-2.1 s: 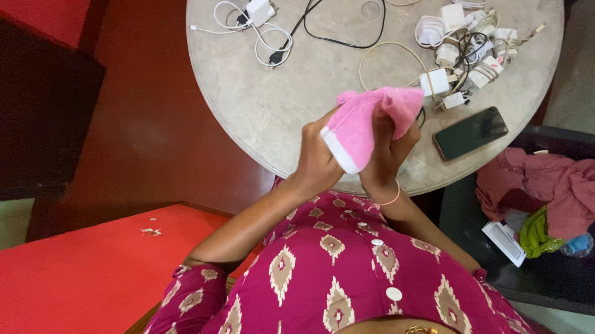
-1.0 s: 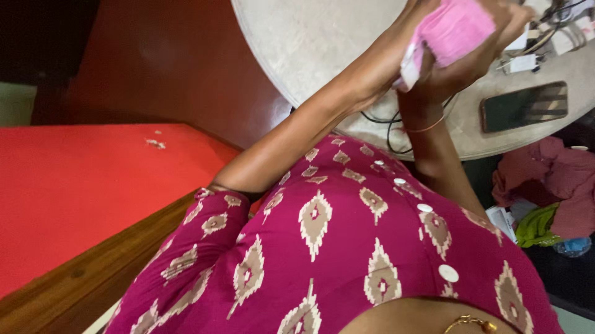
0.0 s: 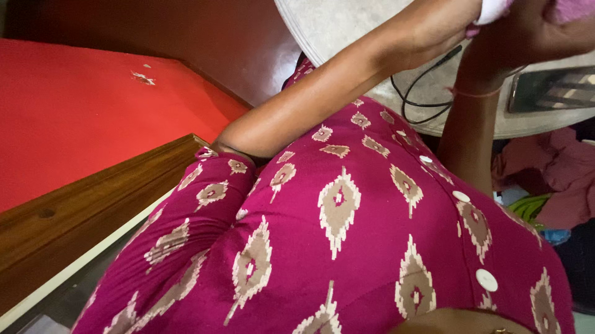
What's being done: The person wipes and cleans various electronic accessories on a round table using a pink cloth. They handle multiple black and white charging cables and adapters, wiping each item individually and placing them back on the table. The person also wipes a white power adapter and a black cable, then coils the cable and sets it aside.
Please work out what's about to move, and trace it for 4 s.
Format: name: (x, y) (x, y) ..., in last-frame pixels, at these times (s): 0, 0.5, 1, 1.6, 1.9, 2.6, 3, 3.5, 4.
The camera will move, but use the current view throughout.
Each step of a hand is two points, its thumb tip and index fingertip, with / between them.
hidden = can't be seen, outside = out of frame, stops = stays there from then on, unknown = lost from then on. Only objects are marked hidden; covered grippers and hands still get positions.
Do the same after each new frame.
pink cloth with white trim: (558, 9) outside outside outside (524, 22) (484, 66) (413, 89) (403, 90) (413, 85)
black two-pin power cord: (409, 102) (410, 101) (419, 111) (416, 117) (427, 109) (412, 104) (479, 122) stops
left hand: outside/(514, 7) outside (467, 19)/outside (475, 26)/outside (474, 49)/(476, 19) (440, 32)/(434, 18) (434, 39)/(430, 24) outside (402, 1)/(411, 5)
right hand: outside outside outside outside (570, 0)/(536, 5) (543, 70)/(514, 29) (412, 70)/(434, 31) (409, 63)/(435, 30) (421, 56)/(443, 32)

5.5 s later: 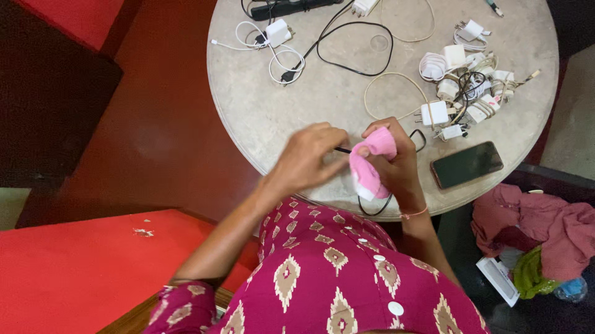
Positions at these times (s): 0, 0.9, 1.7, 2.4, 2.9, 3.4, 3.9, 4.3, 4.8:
pink cloth with white trim: (370, 160) (429, 141) (464, 132) (438, 144) (450, 142) (414, 142) (405, 163) (370, 183) (389, 165)
black two-pin power cord: (358, 158) (374, 167) (325, 90) (345, 134) (341, 134) (308, 115) (302, 101) (278, 96) (321, 123)
left hand: (349, 156)/(342, 145) (337, 144)/(335, 123) (254, 82)/(260, 100) (305, 100)/(299, 86) (342, 121)/(326, 143) (271, 93)/(268, 121) (251, 87)/(256, 113) (228, 89)/(241, 109) (281, 126)/(277, 139)
right hand: (363, 149)/(372, 136) (435, 120)/(438, 123) (477, 109)/(484, 116) (452, 120)/(455, 128) (460, 118)/(463, 124) (421, 121)/(418, 125) (413, 144)/(390, 137) (376, 181)/(360, 159) (398, 146)/(385, 154)

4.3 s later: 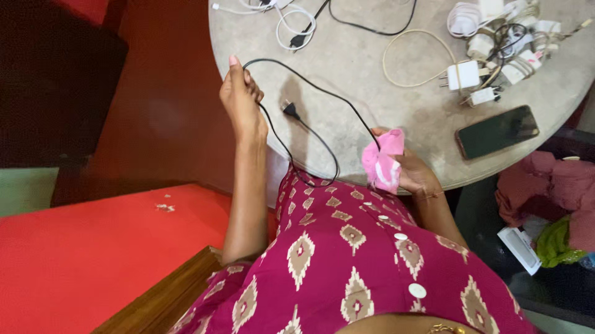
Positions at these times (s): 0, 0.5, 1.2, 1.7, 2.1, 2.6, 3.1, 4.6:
pink cloth with white trim: (384, 158) (405, 138) (409, 136) (452, 127) (401, 115) (391, 83) (437, 47) (388, 99)
black two-pin power cord: (284, 67) (331, 95) (335, 112) (349, 117) (353, 155) (368, 110) (368, 123) (344, 168)
left hand: (230, 61)/(245, 83) (289, 100)/(285, 114) (301, 117)/(288, 100) (314, 112)/(302, 103) (353, 106)/(342, 94) (375, 82)/(381, 67) (355, 16)/(374, 4) (303, 59)/(327, 71)
right hand: (391, 156)/(373, 133) (415, 117)/(400, 126) (441, 114)/(427, 111) (493, 116)/(483, 107) (426, 96)/(441, 83) (416, 46)/(400, 70) outside (363, 166)/(350, 152)

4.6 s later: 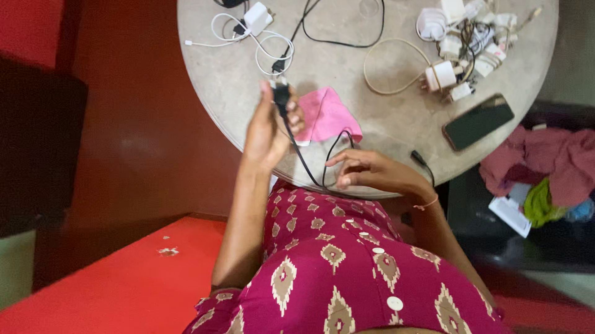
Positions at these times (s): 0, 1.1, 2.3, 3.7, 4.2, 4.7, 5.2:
black two-pin power cord: (321, 184) (368, 173) (350, 127) (352, 117) (325, 91) (357, 119) (355, 118)
left hand: (263, 85)/(289, 93) (372, 166)/(356, 149) (348, 90)/(361, 98) (364, 105)/(372, 98) (316, 56)/(322, 61) (377, 126)/(376, 102) (363, 132)/(361, 133)
right hand: (339, 179)/(326, 165) (375, 158)/(378, 150) (359, 125)/(349, 126) (399, 112)/(384, 117) (345, 141)/(344, 149) (376, 131)/(379, 127) (420, 115)/(423, 116)

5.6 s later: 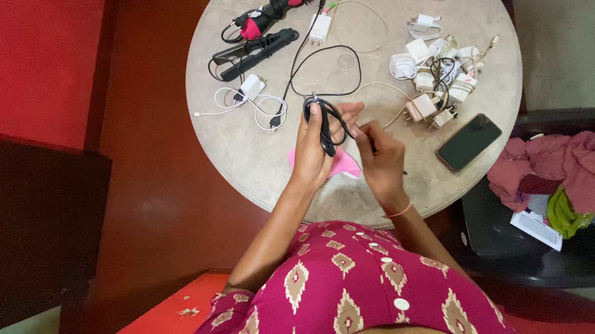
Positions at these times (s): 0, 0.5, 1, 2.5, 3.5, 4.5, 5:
pink cloth with white trim: (338, 163) (338, 163) (338, 163) (338, 163) (338, 163) (338, 163) (306, 139)
black two-pin power cord: (326, 123) (300, 112) (341, 149) (386, 142) (430, 85) (381, 89) (307, 118)
left hand: (311, 110)/(332, 114) (312, 105)/(295, 95) (352, 155)/(345, 153) (385, 144)/(382, 124) (417, 101)/(418, 87) (377, 86)/(363, 81) (302, 113)/(298, 107)
right hand: (357, 131)/(361, 136) (341, 169)/(340, 162) (372, 141)/(377, 135) (390, 144)/(379, 137) (422, 107)/(427, 96) (395, 100)/(400, 87) (312, 165)/(304, 150)

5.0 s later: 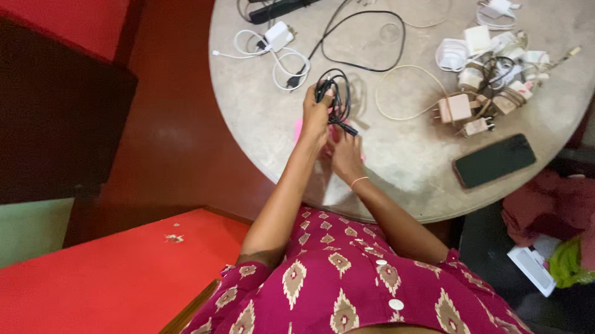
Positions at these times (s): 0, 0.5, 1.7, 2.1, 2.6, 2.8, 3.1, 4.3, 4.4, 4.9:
pink cloth with white trim: (329, 137) (373, 116) (347, 151) (420, 116) (456, 152) (452, 148) (421, 143) (392, 128) stops
black two-pin power cord: (335, 97) (334, 106) hidden (414, 162) (453, 88) (440, 80) (437, 71) stops
black two-pin power cord: (325, 46) (325, 46) (325, 46) (325, 46) (325, 46) (325, 46) (325, 46) (325, 46) (340, 21) (366, 28)
left hand: (331, 91)/(329, 83) (339, 97)/(328, 78) (381, 94)/(388, 99) (405, 163)/(420, 130) (434, 98)/(423, 76) (417, 112)/(408, 94) (394, 121)/(401, 117) (336, 73)/(337, 54) (336, 72)/(336, 55) (353, 51)/(346, 40)
right hand: (327, 148)/(323, 131) (408, 114)/(410, 117) (378, 105)/(375, 100) (448, 98)/(442, 112) (480, 151)/(470, 148) (476, 141)/(464, 139) (444, 131)/(433, 129) (349, 78)/(356, 61) (351, 87)/(362, 70) (368, 117)/(379, 106)

